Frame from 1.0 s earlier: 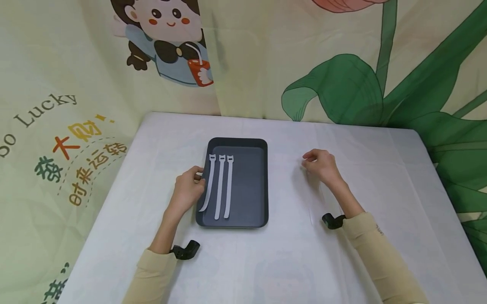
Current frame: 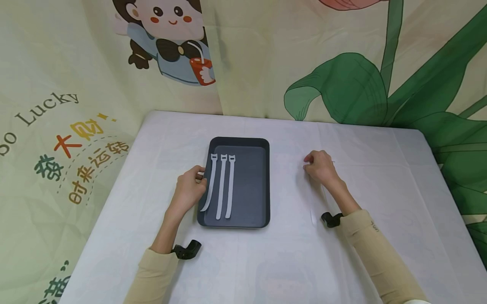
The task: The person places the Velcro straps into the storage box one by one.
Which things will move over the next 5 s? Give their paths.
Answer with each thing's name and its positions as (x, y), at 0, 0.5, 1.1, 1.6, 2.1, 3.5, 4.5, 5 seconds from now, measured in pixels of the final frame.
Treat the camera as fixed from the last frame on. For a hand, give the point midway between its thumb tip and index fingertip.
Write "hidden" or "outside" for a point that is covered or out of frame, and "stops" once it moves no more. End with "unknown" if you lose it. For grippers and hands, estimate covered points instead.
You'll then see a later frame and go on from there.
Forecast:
white Velcro strap: (309, 193) (309, 193) (308, 194) (307, 195) (303, 194) (282, 193) (252, 186) (235, 196)
right hand: (292, 164) (292, 163) (292, 163) (288, 162) (283, 163) (264, 164) (237, 162) (221, 174)

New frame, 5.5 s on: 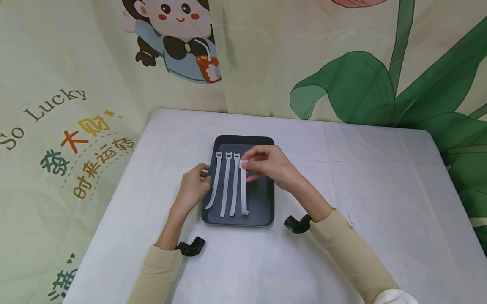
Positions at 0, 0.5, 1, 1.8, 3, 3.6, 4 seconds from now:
right hand: (230, 163) (234, 152) (234, 152) (231, 158) (233, 158) (236, 155) (246, 158)

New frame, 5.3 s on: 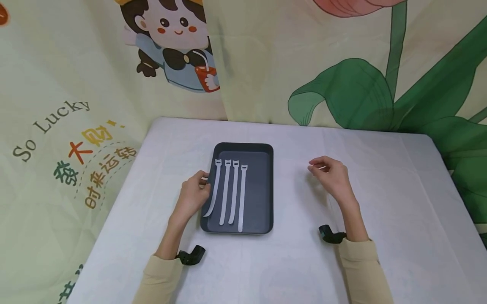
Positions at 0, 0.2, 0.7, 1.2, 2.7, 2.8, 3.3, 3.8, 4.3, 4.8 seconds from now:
white Velcro strap: (329, 197) (329, 197) (329, 197) (329, 197) (331, 199) (330, 199) (321, 202) (308, 205) (296, 206) (280, 205)
right hand: (296, 165) (305, 166) (315, 167) (312, 168) (310, 170) (308, 169) (299, 170) (290, 171) (281, 170) (268, 169)

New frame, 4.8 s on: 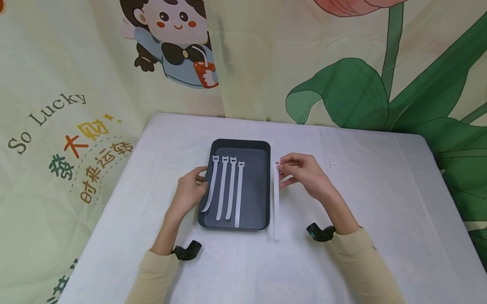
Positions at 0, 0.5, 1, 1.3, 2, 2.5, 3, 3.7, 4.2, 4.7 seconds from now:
white Velcro strap: (277, 201) (265, 191) (254, 188) (249, 191) (247, 195) (249, 196) (249, 195) (252, 196) (256, 196) (247, 196)
right hand: (265, 166) (256, 160) (246, 159) (240, 162) stops

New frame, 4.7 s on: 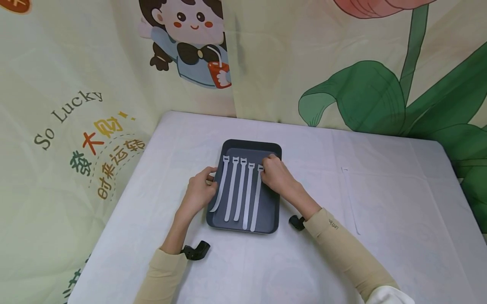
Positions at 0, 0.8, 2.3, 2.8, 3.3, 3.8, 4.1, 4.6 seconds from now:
right hand: (251, 167) (248, 167) (302, 171) (322, 170) (330, 168) stops

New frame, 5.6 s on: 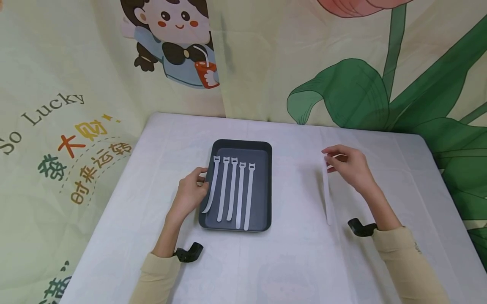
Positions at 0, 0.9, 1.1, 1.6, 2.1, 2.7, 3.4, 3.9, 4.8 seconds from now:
white Velcro strap: (326, 189) (302, 191) (297, 191) (286, 192) (274, 190) (265, 188) (263, 193) stops
right hand: (310, 155) (290, 153) (285, 153) (276, 152) (266, 151) (256, 154) (251, 160) stops

